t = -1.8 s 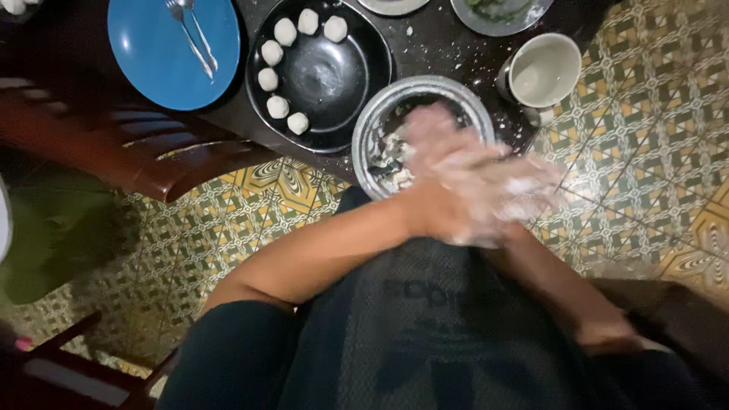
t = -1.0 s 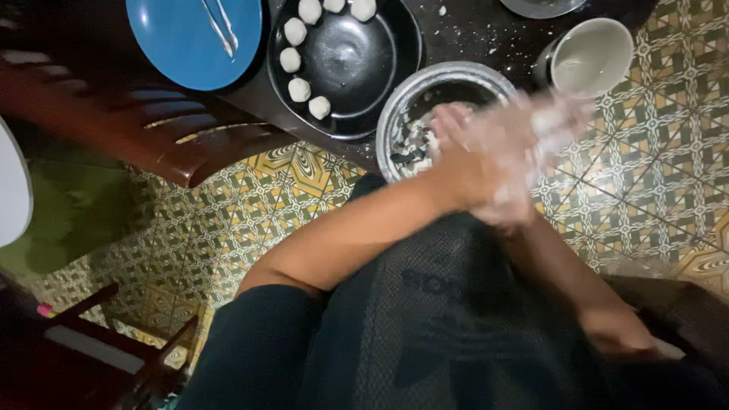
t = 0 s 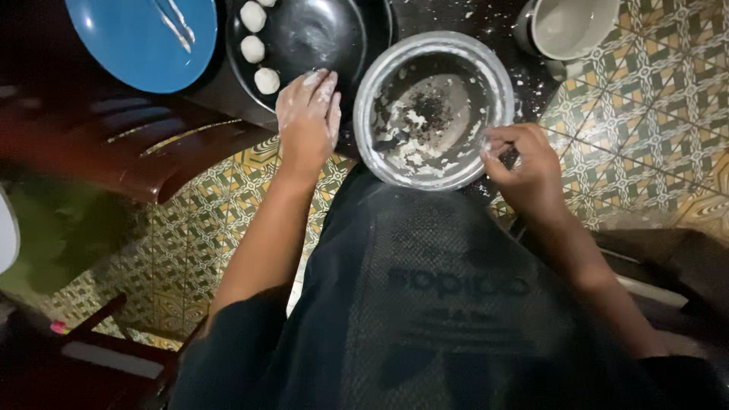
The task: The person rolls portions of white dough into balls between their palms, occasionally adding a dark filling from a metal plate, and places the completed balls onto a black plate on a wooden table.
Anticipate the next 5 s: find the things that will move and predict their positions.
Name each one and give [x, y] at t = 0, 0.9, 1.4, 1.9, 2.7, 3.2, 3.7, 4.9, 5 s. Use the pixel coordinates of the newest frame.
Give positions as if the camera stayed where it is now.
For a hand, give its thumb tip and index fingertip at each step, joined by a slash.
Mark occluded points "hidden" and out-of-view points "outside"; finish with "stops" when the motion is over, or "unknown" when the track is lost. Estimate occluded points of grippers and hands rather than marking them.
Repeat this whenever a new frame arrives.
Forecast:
round metal pot: [434, 112] [424, 119] [420, 121] [434, 120] stops
white dough ball: [333, 83] [334, 107] stops
white dough ball: hidden hidden hidden hidden hidden [456, 142] [478, 155] [470, 145] [469, 146]
small dough-smeared metal spoon: [388, 143] [418, 161] [432, 158] [453, 154] [454, 137] [456, 133] [414, 143] [442, 167] [447, 163]
left hand: [344, 100]/[342, 79] [405, 166]/[404, 163] [436, 180]/[434, 179] [426, 170]/[433, 154] [421, 163]/[440, 132] [426, 159]/[439, 123] [392, 140]/[390, 139] [418, 171]/[424, 166] [415, 170]/[423, 160]
right hand: [488, 150]/[495, 129] [474, 136]/[477, 95] [474, 130]/[475, 89] [489, 121]/[474, 109] [464, 123]/[453, 114] [464, 114]/[456, 111] [487, 133]/[483, 136] [472, 131]/[463, 125] [467, 136]/[452, 133]

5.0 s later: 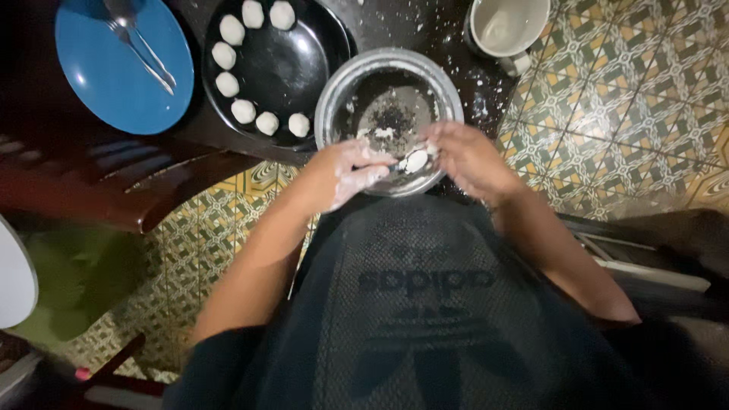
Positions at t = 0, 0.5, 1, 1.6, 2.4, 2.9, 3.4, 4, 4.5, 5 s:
white dough ball: [438, 143] [434, 146] [429, 149] [458, 152] [465, 141] [468, 143] [463, 137] [431, 131] [455, 142] [441, 138]
small dough-smeared metal spoon: [411, 162] [404, 149] [403, 140] [399, 159] [405, 162] [425, 159] [428, 166] [397, 119] [383, 90] [353, 91]
left hand: [384, 173]/[391, 163] [383, 178]/[395, 153] [388, 159]/[395, 142] [375, 170]/[374, 166] [392, 162]/[395, 158] [420, 167]/[418, 163] [405, 175]/[413, 168] [379, 138]/[378, 119] [371, 116]/[364, 114] [385, 126]/[383, 109]
right hand: [434, 133]/[420, 133] [419, 140]/[411, 137] [418, 126]/[413, 117] [465, 128]/[455, 146] [475, 128]/[468, 131] [484, 128]/[469, 134] [468, 120]/[456, 121] [418, 102]/[409, 102] [453, 112]/[438, 107] [447, 125]/[418, 100]

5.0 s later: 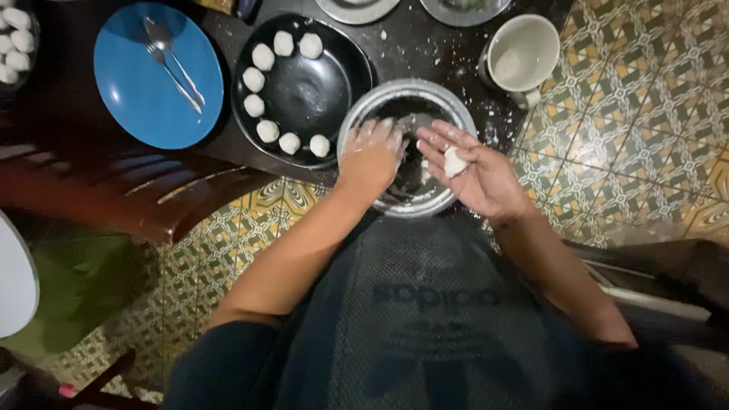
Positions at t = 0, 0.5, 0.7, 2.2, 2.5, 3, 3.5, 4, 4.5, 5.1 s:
white dough ball: [454, 162] [430, 159] [422, 158] [417, 161] [428, 72] [419, 43] [410, 14] [420, 50] [461, 58] [495, 65]
small dough-smeared metal spoon: [378, 119] [350, 125] stops
dark brown filling piece: hidden hidden hidden hidden hidden outside outside [433, 2] [461, 56] [491, 75]
left hand: [402, 148]/[400, 132] [460, 167]/[474, 90] [436, 115]/[442, 57] outside outside outside outside [397, 26]/[397, 0] [452, 98]/[453, 66] [484, 95]/[483, 56]
right hand: [461, 150]/[434, 126] [458, 100]/[416, 84] [462, 104]/[408, 95] [449, 128]/[404, 117] [424, 28]/[414, 23] outside outside outside [492, 11]/outside [522, 5]/outside

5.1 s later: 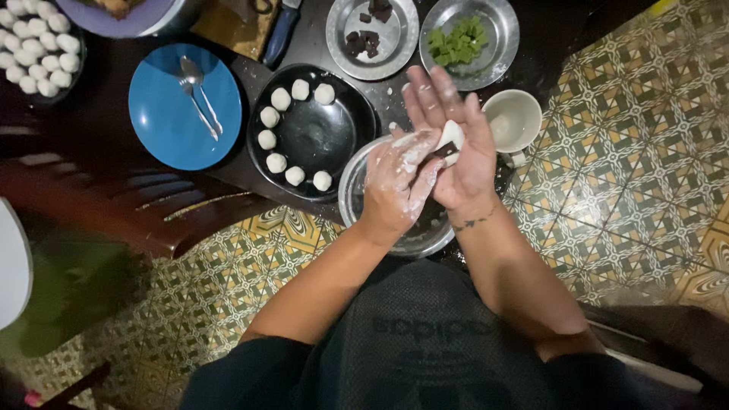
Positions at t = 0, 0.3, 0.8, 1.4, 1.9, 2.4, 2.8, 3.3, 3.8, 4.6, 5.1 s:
round metal pot: [401, 196] [401, 196] [401, 196] [401, 196] [401, 196] [401, 196] [406, 178] [408, 180] [405, 180] [409, 185] [395, 183]
white dough ball: [450, 141] [445, 135] [437, 137] hidden hidden [451, 195] [483, 190] [482, 184] [476, 180] [478, 177] [472, 196]
small dough-smeared metal spoon: [335, 204] [335, 204] [335, 204] [335, 204] [335, 204] [373, 194] [405, 186] [414, 211] [439, 215] [434, 207] [430, 201]
dark brown filling piece: [447, 149] [436, 136] hidden hidden hidden hidden hidden hidden hidden hidden hidden
left hand: [439, 165]/[437, 135] [431, 173]/[440, 142] [428, 151]/[430, 131] [449, 159]/[445, 116] [478, 195]/[487, 147] [413, 153]/[405, 135] [385, 186]/[383, 187] [405, 219]/[401, 219] [425, 219]/[431, 212] [419, 230]/[428, 226] [397, 216]/[407, 202]
right hand: [473, 97]/[434, 76] [460, 95]/[431, 117] [453, 107]/[427, 121] [448, 145]/[417, 121] [472, 140]/[434, 121] [447, 169]/[440, 161] [457, 188]/[472, 182] [456, 181]/[469, 175] [452, 178]/[463, 172] [454, 176]/[464, 169] [469, 169]/[458, 164]

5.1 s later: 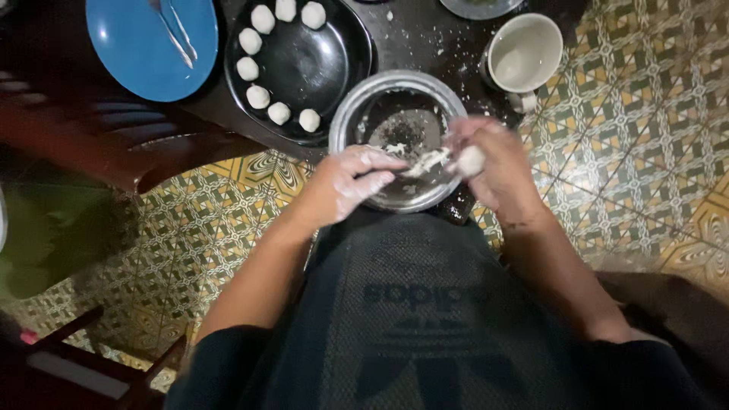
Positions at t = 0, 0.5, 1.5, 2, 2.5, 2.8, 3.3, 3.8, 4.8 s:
round metal pot: [399, 141] [399, 141] [399, 141] [399, 141] [399, 141] [399, 141] [399, 141] [399, 141] [442, 157]
white dough ball: [469, 162] [443, 176] [431, 164] hidden hidden hidden [437, 146] [412, 109] [366, 43]
small dough-smeared metal spoon: [425, 164] [397, 168] hidden hidden hidden hidden hidden [390, 173] [452, 140]
left hand: [387, 179]/[399, 164] [368, 190]/[389, 173] [378, 147]/[378, 129] [449, 168]/[468, 133] [457, 172]/[477, 133] [457, 183]/[481, 161] [435, 161]/[446, 133] [364, 43]/[364, 18] [451, 158]/[451, 154]
right hand: [470, 131]/[458, 125] [431, 152]/[417, 150] [432, 159]/[405, 126] [462, 126]/[424, 115] [460, 128]/[418, 120] [466, 135]/[421, 118] [504, 124]/[469, 98] [499, 172]/[509, 165] [491, 167]/[493, 155]

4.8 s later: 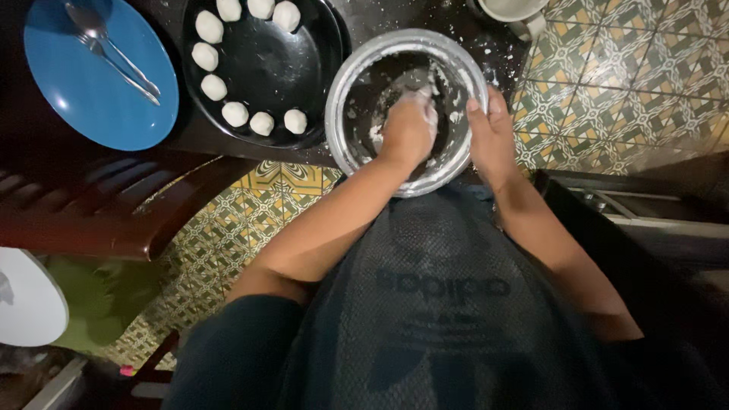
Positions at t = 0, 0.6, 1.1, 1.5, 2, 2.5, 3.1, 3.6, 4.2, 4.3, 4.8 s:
round metal pot: [407, 113] [402, 119] [401, 130] [393, 131] [388, 128] [392, 121] [396, 116] [397, 113] [400, 114] [399, 115] [403, 109]
small dough-smeared metal spoon: [420, 87] [407, 110] [407, 149] [408, 148] [417, 145] [428, 140] [396, 105] [414, 92] [434, 143] [410, 114] hidden
left hand: [426, 106]/[426, 101] [394, 136]/[384, 133] [387, 165]/[384, 168] [392, 161]/[391, 162] [376, 145]/[374, 138] [405, 143]/[411, 137] [389, 121]/[390, 116] [394, 109]/[399, 101] [407, 139]/[415, 133] [388, 123]/[394, 118] [416, 144]/[412, 139]
right hand: [471, 101]/[469, 86] [451, 101]/[449, 66] [446, 115]/[438, 76] [439, 122]/[417, 85] [432, 116]/[411, 78] [443, 106]/[431, 66] [448, 101]/[440, 60] [448, 100]/[441, 56] [449, 98]/[446, 56] [448, 97]/[444, 55] [451, 91]/[450, 50]

